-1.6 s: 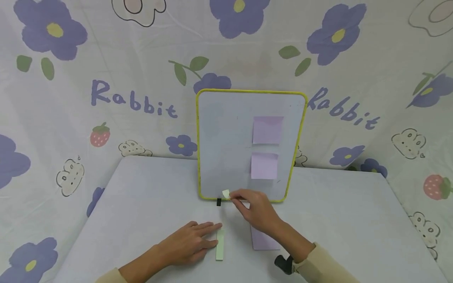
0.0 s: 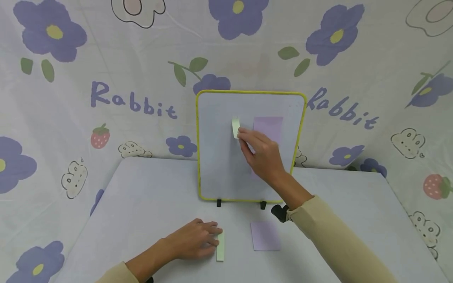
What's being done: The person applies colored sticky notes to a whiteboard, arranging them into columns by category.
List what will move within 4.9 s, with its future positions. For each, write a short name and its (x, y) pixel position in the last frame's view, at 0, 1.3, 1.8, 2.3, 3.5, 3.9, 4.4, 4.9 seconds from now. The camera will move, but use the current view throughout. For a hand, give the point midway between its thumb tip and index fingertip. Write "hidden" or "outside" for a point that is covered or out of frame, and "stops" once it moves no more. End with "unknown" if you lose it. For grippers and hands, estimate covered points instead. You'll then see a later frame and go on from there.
left hand: (221, 236) (228, 138) (233, 135) (232, 134) (230, 142) (227, 146) (221, 161) (212, 197)
right hand: (242, 138) (238, 138) (238, 139) (240, 135) (237, 137) (238, 142) (236, 169) (236, 206)

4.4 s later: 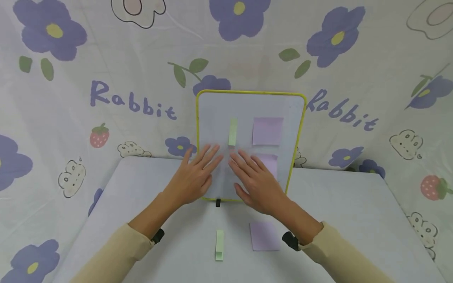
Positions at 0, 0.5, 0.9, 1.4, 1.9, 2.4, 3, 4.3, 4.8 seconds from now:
narrow green sticky note: (219, 244) (219, 244) (219, 244) (219, 244) (219, 239) (220, 236) (221, 231) (233, 165) (234, 157)
left hand: (221, 162) (212, 198) (215, 224) (215, 233) (214, 238) (216, 240) stops
right hand: (236, 171) (236, 207) (233, 225) (227, 232) (226, 234) (225, 233) (226, 224) (238, 167) (239, 158)

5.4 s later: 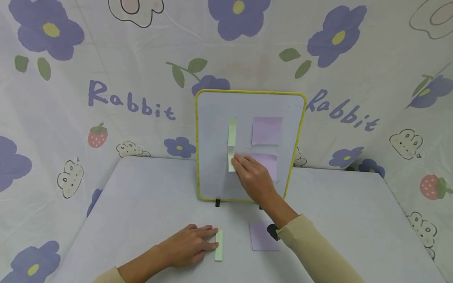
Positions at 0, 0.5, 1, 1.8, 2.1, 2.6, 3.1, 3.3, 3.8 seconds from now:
left hand: (218, 238) (220, 224) (222, 164) (227, 162) (227, 163) (228, 165) (229, 168) (229, 168) (228, 173)

